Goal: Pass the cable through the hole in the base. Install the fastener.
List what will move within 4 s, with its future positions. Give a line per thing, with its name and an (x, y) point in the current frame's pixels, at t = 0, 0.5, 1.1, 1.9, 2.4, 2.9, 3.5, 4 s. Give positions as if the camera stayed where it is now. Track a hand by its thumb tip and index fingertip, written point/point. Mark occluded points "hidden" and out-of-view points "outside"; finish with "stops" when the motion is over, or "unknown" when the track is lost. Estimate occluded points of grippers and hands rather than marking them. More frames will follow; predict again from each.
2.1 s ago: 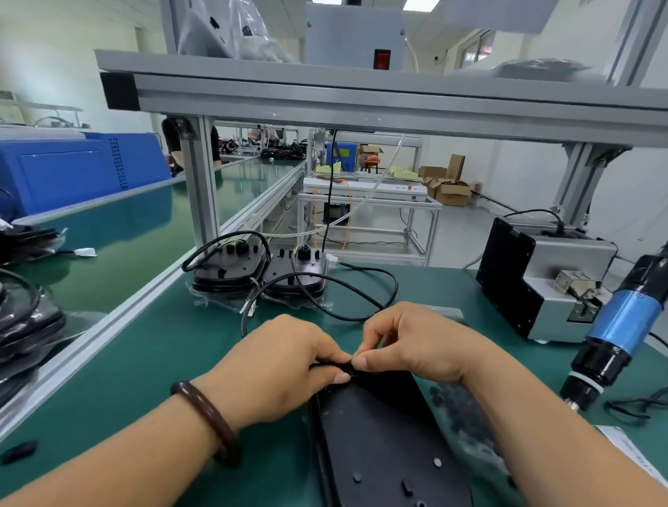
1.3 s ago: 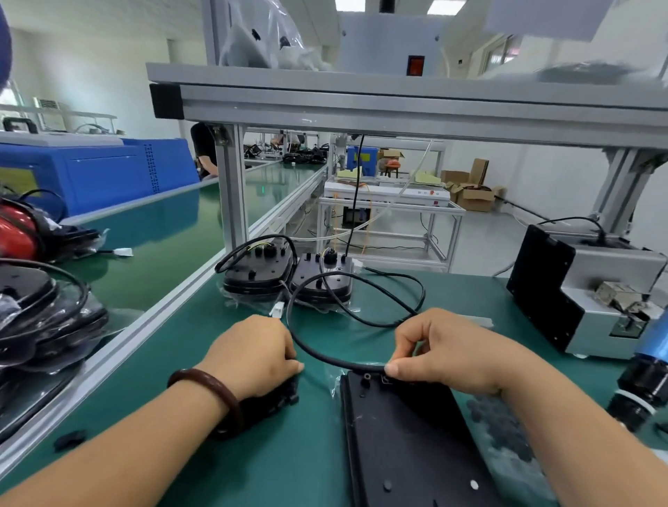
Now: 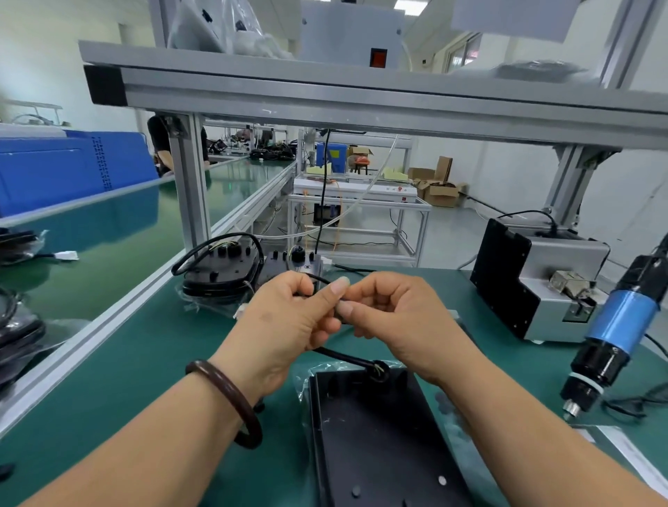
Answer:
black cable with white connector: (332, 353) (289, 282) (286, 286) (288, 299) (295, 298) (308, 290) (318, 288) (302, 288)
small black cable clamp: (340, 310) (355, 351) (355, 357) (365, 367) (367, 370) stops
left hand: (342, 277)/(319, 295) (348, 357)/(346, 356) (347, 356)/(350, 355) (368, 387)/(368, 364) (372, 381)/(371, 355) (374, 386)/(383, 342) (373, 398)/(391, 361) (368, 390)/(378, 361)
right hand: (337, 309)/(341, 306) (348, 344)/(364, 347) (353, 350)/(369, 352) (362, 356)/(372, 356) (375, 329)/(385, 328) (461, 309)/(462, 310) (467, 371)/(507, 376) (509, 369)/(505, 373)

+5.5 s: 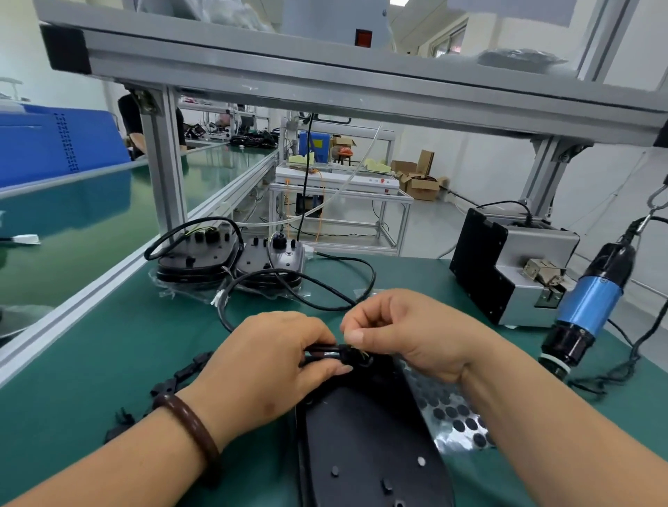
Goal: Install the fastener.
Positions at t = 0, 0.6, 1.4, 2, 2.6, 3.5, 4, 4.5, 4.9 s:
black cable with white connector: (250, 274) (252, 273) (267, 270) (262, 276) (262, 277) (255, 279) (220, 292) (230, 301) (235, 296)
small black cable clamp: (345, 354) (347, 353) (342, 346) (347, 345) (338, 353) (334, 355) (333, 364) (335, 360) (338, 359)
left hand: (354, 367)/(334, 353) (347, 365)/(337, 344) (336, 345)/(346, 338) (339, 348)/(339, 343) (331, 349)/(339, 348) (331, 352)/(337, 349) (339, 363)/(330, 347) (343, 363)/(343, 335) (335, 345)/(345, 335)
right hand: (341, 343)/(347, 347) (340, 355)/(342, 347) (338, 343)/(342, 323) (343, 341)/(344, 344) (341, 350)/(343, 355) (342, 357)/(345, 362) (345, 361)/(350, 364) (347, 365)/(354, 368) (346, 366)/(348, 367)

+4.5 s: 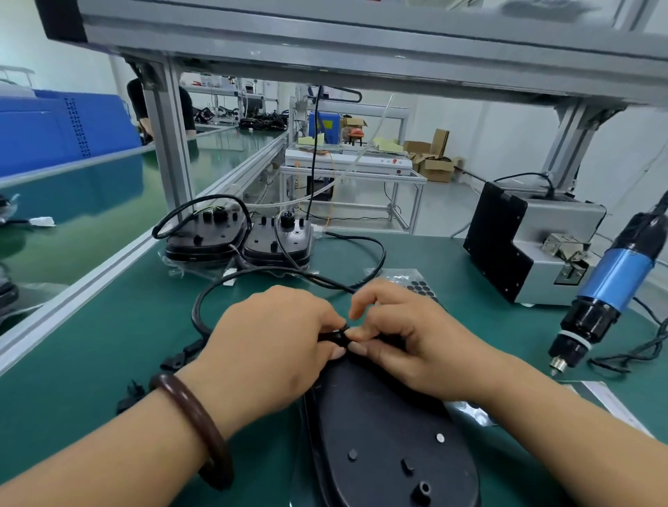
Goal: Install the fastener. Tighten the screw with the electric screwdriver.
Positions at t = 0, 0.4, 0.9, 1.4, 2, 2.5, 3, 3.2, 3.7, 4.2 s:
black cable with white connector: (235, 275) (240, 271) (237, 283) (247, 288) (251, 291) (252, 293) (255, 296) (254, 298) (249, 301) (246, 299)
small black cable clamp: (342, 336) (345, 334) (348, 335) (351, 337) stops
blue and black electric screwdriver: (616, 280) (616, 280) (616, 280) (616, 280) (616, 280) (616, 280) (616, 280) (613, 281) (659, 254) (486, 129)
left hand: (350, 337)/(350, 311) (342, 320)/(353, 310) (368, 347)/(360, 319) (361, 342)/(359, 311) (360, 342)/(352, 321) (365, 345)/(363, 324) (364, 342)/(355, 333) stops
right hand: (355, 340)/(362, 343) (353, 341)/(356, 342) (351, 337)/(357, 343) (357, 333)/(356, 338) (353, 328)/(352, 336) (360, 322)/(358, 331) (562, 196)/(577, 196) (597, 239)/(651, 273) (610, 230)/(637, 247) (421, 137)/(433, 116)

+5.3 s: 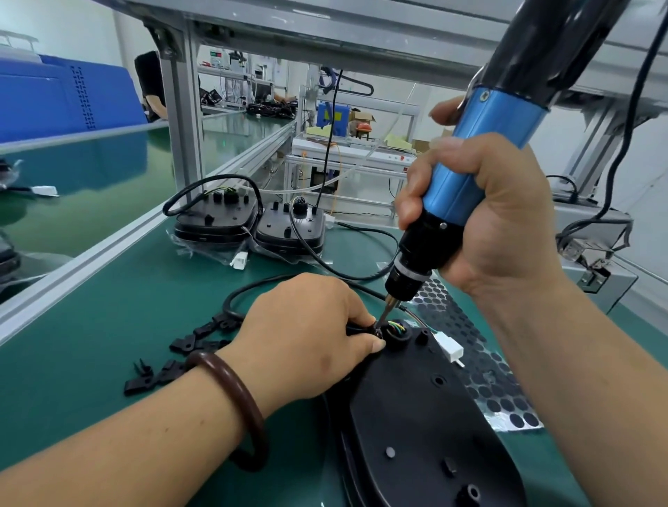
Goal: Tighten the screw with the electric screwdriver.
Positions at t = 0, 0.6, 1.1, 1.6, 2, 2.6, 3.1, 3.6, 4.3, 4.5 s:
black cable with white connector: (256, 284) (259, 283) (260, 283) (254, 279) (254, 278) (268, 279) (268, 278) (268, 280) (275, 276) (278, 274)
blue and black electric screwdriver: (480, 152) (432, 142) (449, 142) (452, 137) (457, 132) (451, 130) (451, 129) (456, 128) (524, 91) (533, 148)
left hand: (387, 334)/(379, 319) (385, 338)/(375, 317) (378, 339)/(393, 299) (364, 322)/(380, 312) (367, 314)/(382, 307) (394, 338)/(373, 324) (394, 337)/(371, 322) (396, 336)/(370, 317) (398, 339)/(382, 299) (397, 341)/(383, 295)
right hand: (431, 154)/(424, 127) (376, 164)/(364, 126) (394, 168)/(374, 137) (397, 171)/(387, 155) (397, 172)/(377, 149) (391, 169)/(371, 134) (388, 174)/(363, 137) (389, 177)/(358, 136) (443, 121)/(432, 104) (481, 135)/(481, 150)

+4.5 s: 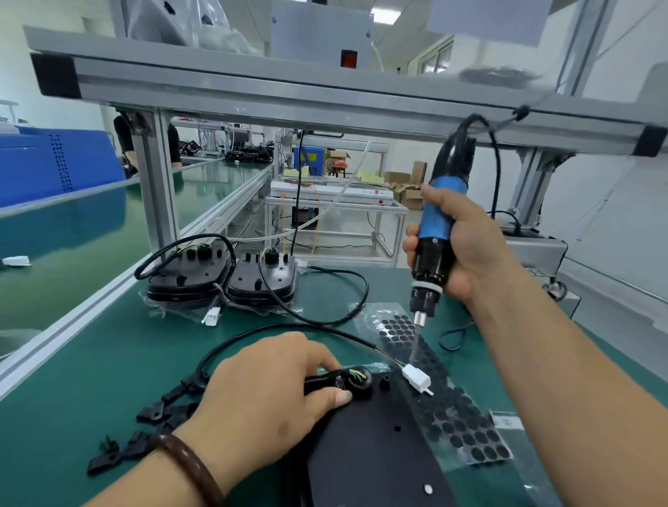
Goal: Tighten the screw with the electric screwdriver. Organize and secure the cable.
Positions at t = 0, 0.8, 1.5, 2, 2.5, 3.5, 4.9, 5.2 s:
black cable with white connector: (240, 335) (255, 338) (257, 341) (284, 330) stops
small black cable clamp: (340, 382) (353, 386) stops
blue and black electric screwdriver: (440, 214) (487, 280) (527, 290) (535, 294) (601, 311) stops
clear sheet of black round pads: (430, 382) (430, 382) (430, 382) (430, 382) (433, 390) (427, 398) (448, 382) (449, 380)
left hand: (354, 390)/(341, 345) (350, 394)/(337, 373) (354, 394)/(337, 372) (376, 311)/(372, 303) (381, 307)/(388, 308) (387, 314)/(375, 308) (413, 272)/(411, 259) (421, 269)/(424, 255)
right hand: (411, 195)/(416, 205) (448, 266)/(454, 275) (490, 244)/(487, 272) (509, 238)/(495, 275) (457, 259)/(470, 226) (399, 340)/(398, 327) (422, 271)/(411, 274) (431, 266)/(423, 279)

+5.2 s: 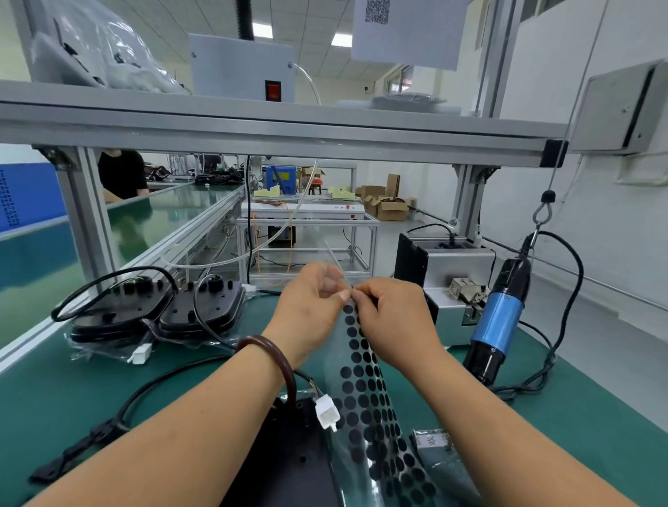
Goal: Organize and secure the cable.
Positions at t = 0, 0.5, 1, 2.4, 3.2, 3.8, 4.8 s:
black oval plastic base: (287, 462) (287, 462) (287, 462) (287, 462) (287, 462) (281, 443) (281, 441)
clear sheet of black round pads: (371, 402) (372, 405) (394, 406) (387, 436) stops
small black round pad: hidden hidden (373, 280) (324, 311) (307, 346) (302, 367) (285, 393)
left hand: (346, 289)/(345, 276) (352, 293)/(345, 273) (334, 304)/(311, 280) (299, 319)/(320, 293) (291, 365)/(274, 311) outside/(283, 377) (245, 396)/(275, 363)
right hand: (354, 287)/(350, 299) (361, 291)/(361, 302) (379, 280)/(372, 289) (324, 306)/(323, 313) (306, 341)/(312, 351) (301, 364)/(311, 371) (287, 394)/(287, 403)

